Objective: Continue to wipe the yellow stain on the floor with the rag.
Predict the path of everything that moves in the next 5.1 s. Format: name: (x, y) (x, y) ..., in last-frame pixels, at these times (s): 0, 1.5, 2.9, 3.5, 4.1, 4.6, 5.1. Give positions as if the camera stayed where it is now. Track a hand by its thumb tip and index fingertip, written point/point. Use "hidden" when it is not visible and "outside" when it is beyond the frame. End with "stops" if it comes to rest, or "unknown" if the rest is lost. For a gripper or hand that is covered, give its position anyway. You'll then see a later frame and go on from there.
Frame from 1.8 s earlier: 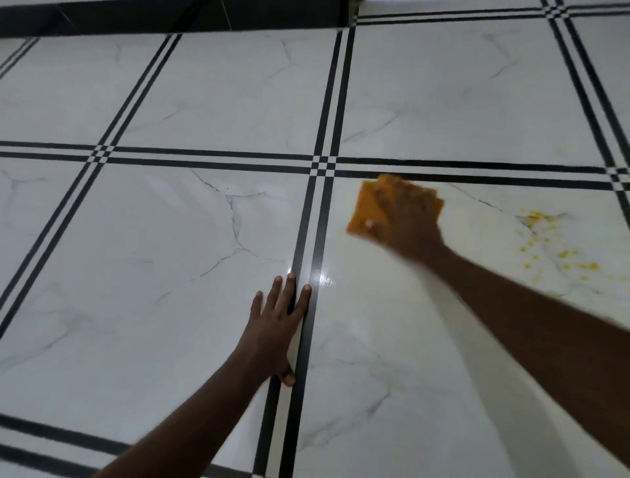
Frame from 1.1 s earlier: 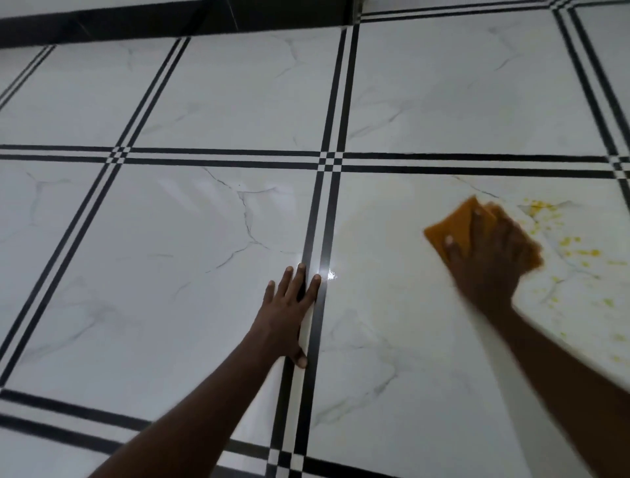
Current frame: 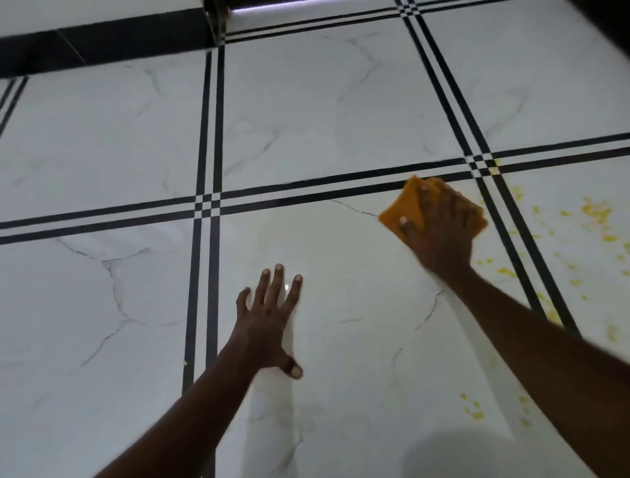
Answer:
orange rag: (432, 216) (432, 349) (438, 333) (435, 262) (419, 277) (442, 366) (493, 360)
left hand: (302, 374)/(295, 275) (346, 366)/(322, 305) (364, 381)/(342, 286) (363, 377)/(342, 285) (366, 380)/(344, 286) (361, 379)/(343, 286) (357, 375)/(340, 293)
right hand: (405, 219)/(430, 191) (404, 355)/(429, 312) (400, 327)/(441, 296) (406, 264)/(435, 233) (394, 284)/(421, 250) (461, 348)/(505, 327) (518, 357)/(530, 338)

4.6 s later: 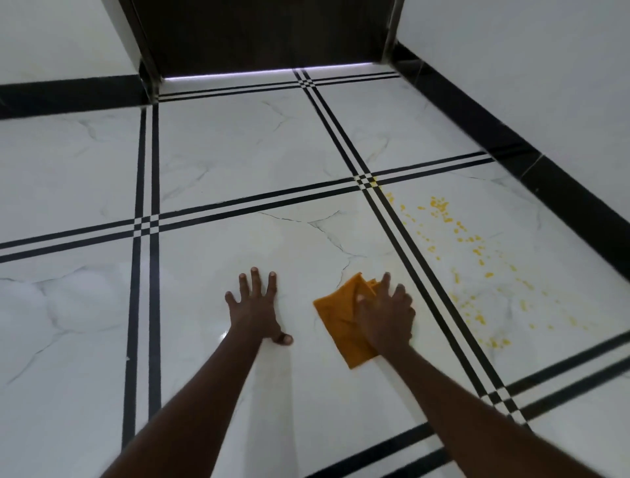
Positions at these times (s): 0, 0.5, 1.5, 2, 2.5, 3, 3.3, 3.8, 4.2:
orange rag: (351, 318) (380, 300) (429, 334) (457, 312) (439, 294) (483, 317) (570, 306) (524, 296) (566, 352)
left hand: (291, 341)/(270, 270) (288, 340)/(268, 275) (350, 354)/(329, 283) (348, 352)/(329, 280) (394, 310)/(382, 258) (416, 312)/(384, 261) (413, 311)/(383, 259) (393, 328)/(396, 271) (461, 343)/(465, 287)
right hand: (361, 299)/(388, 281) (392, 291)/(400, 280) (408, 336)/(406, 304) (433, 305)/(443, 283) (418, 294)/(419, 269) (455, 301)/(475, 283) (552, 291)/(562, 278) (506, 285)/(515, 270) (543, 327)/(579, 324)

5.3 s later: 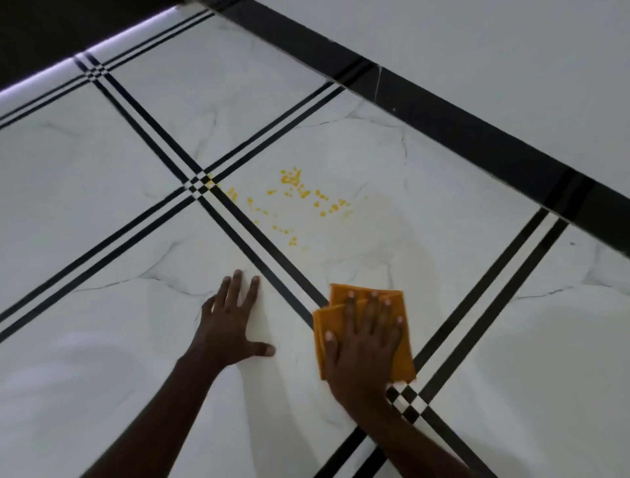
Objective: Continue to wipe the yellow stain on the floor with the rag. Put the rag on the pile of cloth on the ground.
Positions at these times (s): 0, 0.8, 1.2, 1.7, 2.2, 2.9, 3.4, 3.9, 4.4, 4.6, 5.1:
orange rag: (363, 334) (385, 220) (282, 228) (272, 181) (261, 163) (234, 200) (333, 199) (351, 239) (395, 272) (332, 214) (240, 263)
left hand: (278, 346)/(252, 270) (212, 313)/(182, 239) (202, 306)/(176, 237) (176, 309)/(151, 238) (179, 308)/(152, 239) (178, 310)/(154, 241) (185, 300)/(158, 269) (201, 324)/(168, 293) (214, 345)/(177, 297) (219, 343)/(184, 296) (190, 308)/(186, 294)
right hand: (327, 331)/(353, 294) (359, 217)/(380, 197) (257, 236)/(266, 206) (242, 182)/(263, 164) (229, 164)/(248, 148) (209, 209)/(219, 185) (302, 200)/(322, 180) (319, 245)/(328, 218) (365, 275)/(377, 248) (297, 220)/(323, 200) (222, 243)/(217, 243)

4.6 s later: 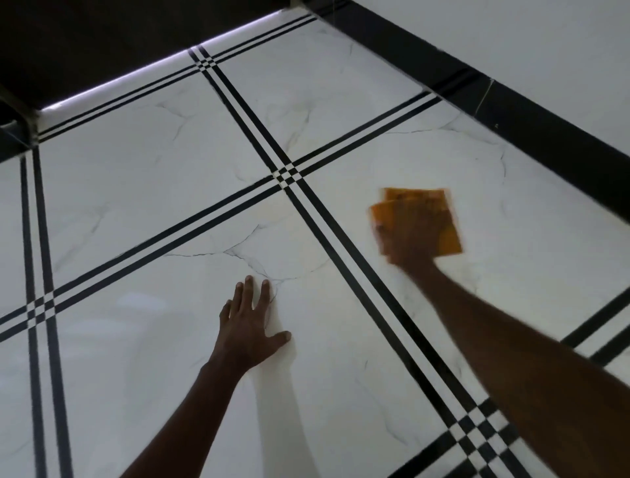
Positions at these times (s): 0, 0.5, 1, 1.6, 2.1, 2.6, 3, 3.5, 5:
orange rag: (416, 225) (329, 257) hidden hidden hidden hidden hidden hidden hidden
left hand: (290, 331)/(263, 279) (277, 291)/(271, 277) unknown
right hand: (380, 224)/(406, 209) (318, 234)/(309, 234) unknown

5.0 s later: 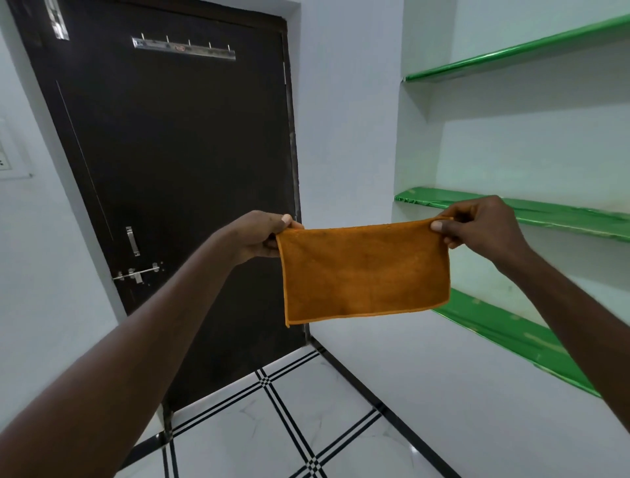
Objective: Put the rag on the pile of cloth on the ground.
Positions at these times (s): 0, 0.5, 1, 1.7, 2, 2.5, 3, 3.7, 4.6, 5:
orange rag: (365, 271) (393, 256) (418, 240) (464, 249) (443, 285) (468, 309) (476, 261) (446, 321) hidden hidden
left hand: (290, 217)/(299, 233) (316, 217)/(312, 215) (335, 195)/(332, 207) (358, 202)/(360, 222) (370, 221)/(360, 243) (477, 260)/(458, 266) (477, 197)/(469, 197) (385, 289)/(386, 302) unknown
right hand: (435, 225)/(439, 220) (471, 212)/(478, 211) (500, 200)/(503, 205) (542, 199)/(542, 202) (507, 237)/(512, 243) (487, 240)/(466, 262) (514, 244)/(475, 266) (451, 297)/(442, 294) unknown

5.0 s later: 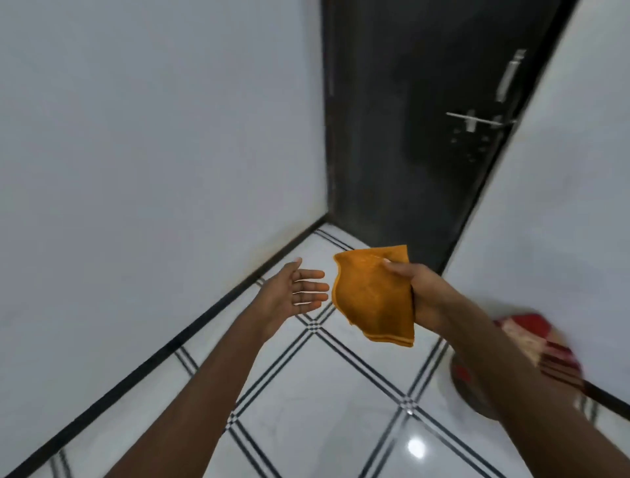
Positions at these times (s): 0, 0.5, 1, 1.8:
orange rag: (375, 294) (609, 322) (573, 339) (522, 364)
left hand: (300, 261)/(323, 278) (528, 266)/(540, 289) (531, 302)/(531, 316) (497, 345)/(492, 349)
right hand: (378, 263)/(382, 268) outside/(617, 305) (582, 321)/(576, 330) (539, 368)/(548, 374)

